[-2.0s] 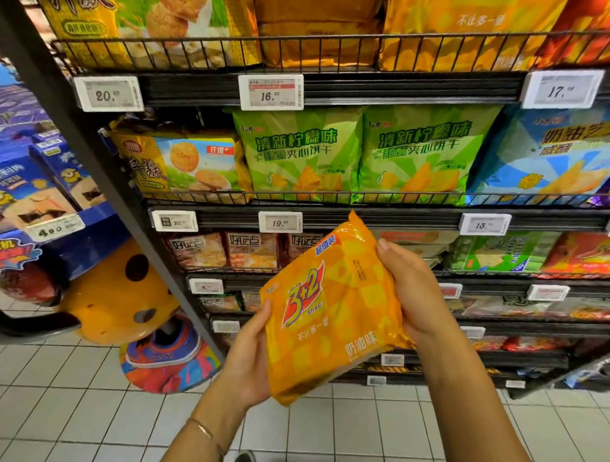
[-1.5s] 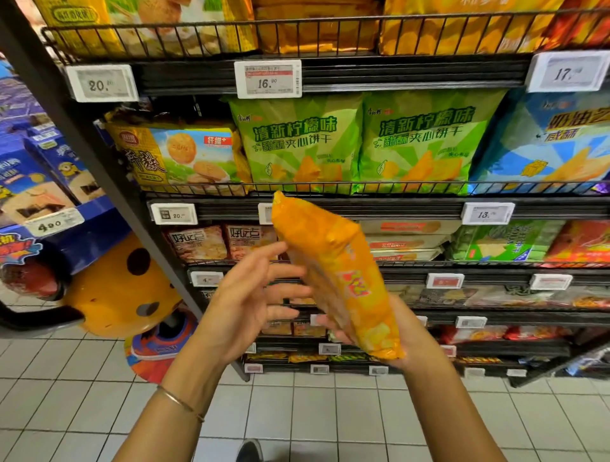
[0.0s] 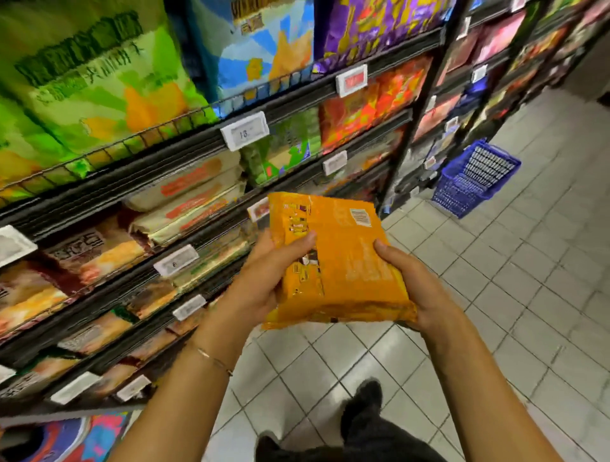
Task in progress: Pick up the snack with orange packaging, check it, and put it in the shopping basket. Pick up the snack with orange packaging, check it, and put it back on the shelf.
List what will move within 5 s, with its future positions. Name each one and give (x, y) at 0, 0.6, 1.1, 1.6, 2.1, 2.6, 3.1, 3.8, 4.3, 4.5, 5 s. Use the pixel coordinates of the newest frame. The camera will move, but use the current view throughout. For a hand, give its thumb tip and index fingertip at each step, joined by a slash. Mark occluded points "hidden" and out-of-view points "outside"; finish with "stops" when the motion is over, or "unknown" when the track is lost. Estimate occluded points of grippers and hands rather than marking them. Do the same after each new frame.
orange 3+2 biscuit pack: (334, 259) (487, 186) (566, 115) (575, 102) (513, 140) (457, 195) stops
left hand: (320, 239)/(308, 224) (511, 146)/(496, 158) (529, 95)/(531, 106) (598, 63)/(564, 88) (520, 112)/(510, 122) (454, 184)/(460, 187) (494, 128)/(499, 128) outside/(595, 103) (608, 174)/(583, 179) (577, 190)/(549, 195) (501, 221)/(466, 225)
right hand: (371, 243)/(352, 246) (540, 202)/(557, 161) (609, 108)/outside outside (543, 118)/(533, 123) (466, 178)/(466, 182) (523, 122)/(515, 125) (594, 71)/(592, 73) (574, 120)/(562, 130) (530, 146)/(527, 154) (438, 117)/(420, 128)

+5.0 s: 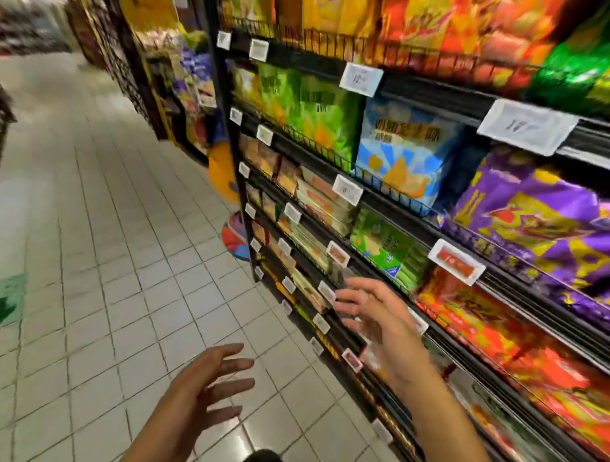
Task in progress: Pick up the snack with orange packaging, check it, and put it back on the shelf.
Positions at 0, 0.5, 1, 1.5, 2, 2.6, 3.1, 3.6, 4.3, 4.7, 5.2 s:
orange 3+2 biscuit pack: (338, 27) (338, 27) outside outside (286, 184) (275, 249) (272, 250) (273, 256) (266, 248) (249, 238) (250, 234)
left hand: (221, 349)/(245, 348) (284, 25)/(292, 31) outside outside (245, 149)/(264, 159) (238, 202)/(251, 213) (240, 204)/(247, 214) (238, 216)/(250, 229) (224, 202)/(241, 215) (216, 228)/(237, 215) (212, 221)/(231, 212)
right hand: (354, 296)/(345, 285) (345, 34)/(351, 30) outside outside (289, 161)/(299, 162) (306, 241)/(303, 241) (302, 242)/(283, 240) (308, 243)/(294, 246) (288, 230)/(298, 235) (253, 212)/(277, 212) (239, 223)/(272, 218)

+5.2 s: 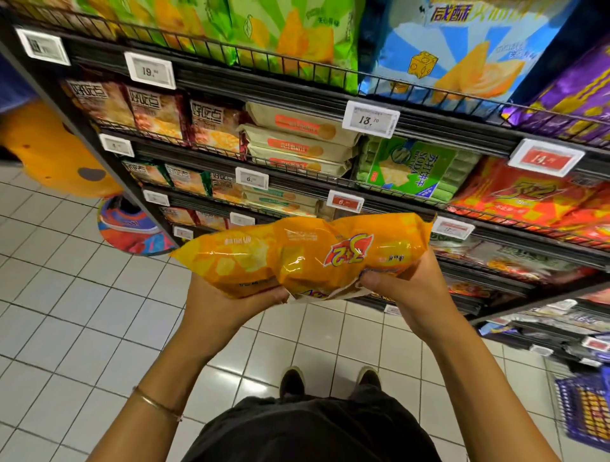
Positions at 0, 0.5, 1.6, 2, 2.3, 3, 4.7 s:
orange 3+2 biscuit pack: (307, 257) (316, 263) (334, 248) (334, 249) (333, 251) (347, 254) (304, 255)
left hand: (286, 290)/(270, 246) (269, 253)/(268, 229) (288, 280)/(294, 240) (284, 290)/(288, 240) (284, 290)/(286, 239) (288, 260)/(303, 236) (245, 190)/(325, 206)
right hand: (355, 269)/(365, 223) (381, 232)/(353, 220) (399, 231)/(365, 227) (402, 242)/(366, 226) (402, 250)/(369, 230) (401, 246)/(374, 231) (326, 226)/(331, 201)

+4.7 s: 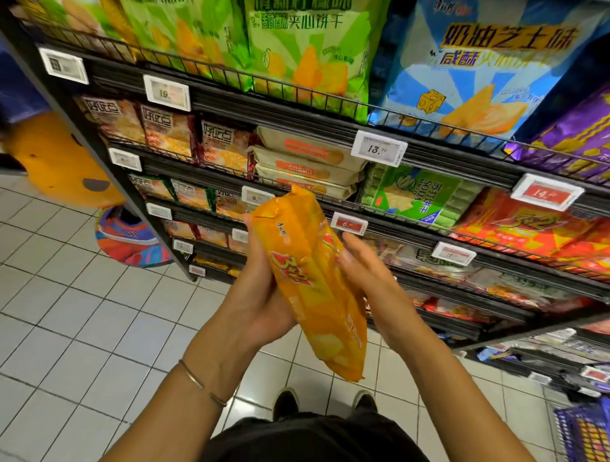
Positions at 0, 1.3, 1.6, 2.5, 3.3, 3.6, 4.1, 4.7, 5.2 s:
orange 3+2 biscuit pack: (313, 281) hidden (327, 225) (320, 184) (399, 209) (404, 190) (286, 143) (230, 92) outside
left hand: (258, 215)/(335, 232) (319, 243)/(301, 229) (289, 224)/(308, 221) (266, 144)/(270, 133) (376, 195)/(351, 141) (314, 281)/(289, 228) (224, 149)/(219, 115) (130, 31)/(187, 53) (146, 0)/outside

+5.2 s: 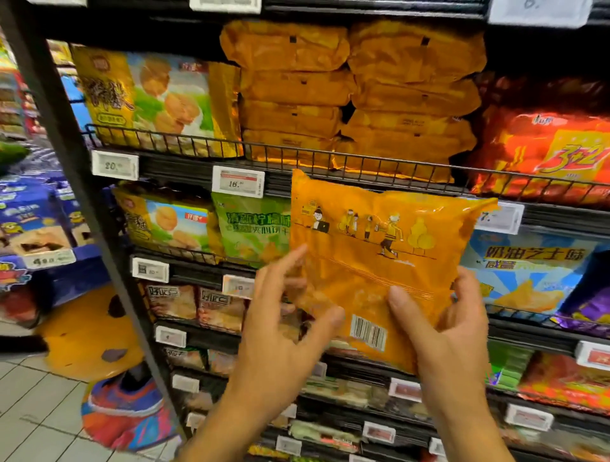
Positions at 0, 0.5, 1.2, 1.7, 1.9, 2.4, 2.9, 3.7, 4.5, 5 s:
orange 3+2 biscuit pack: (379, 267) (274, 298) (301, 262) (289, 269) (292, 267) (310, 255) (319, 249) (364, 219) (402, 100) (394, 111)
left hand: (342, 305)/(305, 242) (248, 329)/(267, 278) (243, 256)/(259, 251) (246, 255)/(253, 249) (231, 245)/(259, 246) (225, 231)/(263, 232) (222, 207)/(275, 221) (323, 223)/(302, 197) (353, 125)/(339, 97) (360, 67)/(335, 106)
right hand: (395, 295)/(426, 261) (338, 289)/(341, 261) (355, 271)/(347, 248) (329, 282)/(335, 240) (339, 264)/(338, 236) (395, 250)/(354, 246) (418, 236)/(372, 244) (431, 233)/(420, 196) (439, 154)/(449, 107) (444, 72)/(452, 98)

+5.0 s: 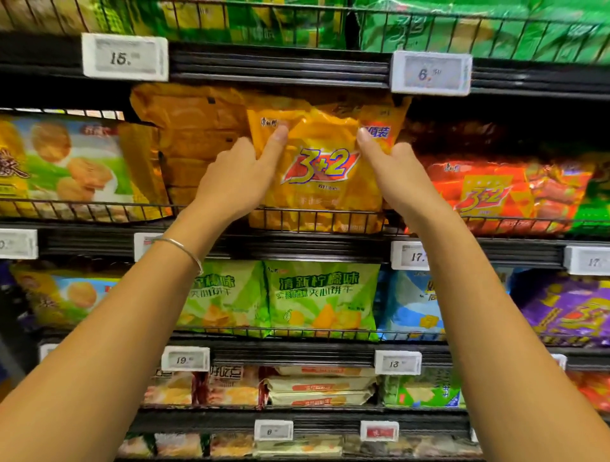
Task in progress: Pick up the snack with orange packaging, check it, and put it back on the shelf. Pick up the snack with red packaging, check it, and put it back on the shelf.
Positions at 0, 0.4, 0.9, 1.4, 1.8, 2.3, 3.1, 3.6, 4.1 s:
red 3+2 biscuit pack: (503, 196) (503, 196) (503, 196) (516, 194) (565, 169) (500, 254) (486, 425) (482, 413) (453, 420)
left hand: (282, 128)/(264, 160) (279, 141)/(245, 157) (409, 213)/(402, 188) (471, 186)/(433, 187) (529, 148)/(510, 129) (462, 252)/(450, 230) (392, 424)/(396, 408) (392, 415)/(400, 402) (461, 415)/(400, 384)
right hand: (361, 130)/(374, 147) (359, 150)/(382, 162) (574, 191)/(580, 176) outside outside outside/(599, 213) (545, 361)/(502, 366) (544, 349)/(505, 356) (564, 401)/(472, 402)

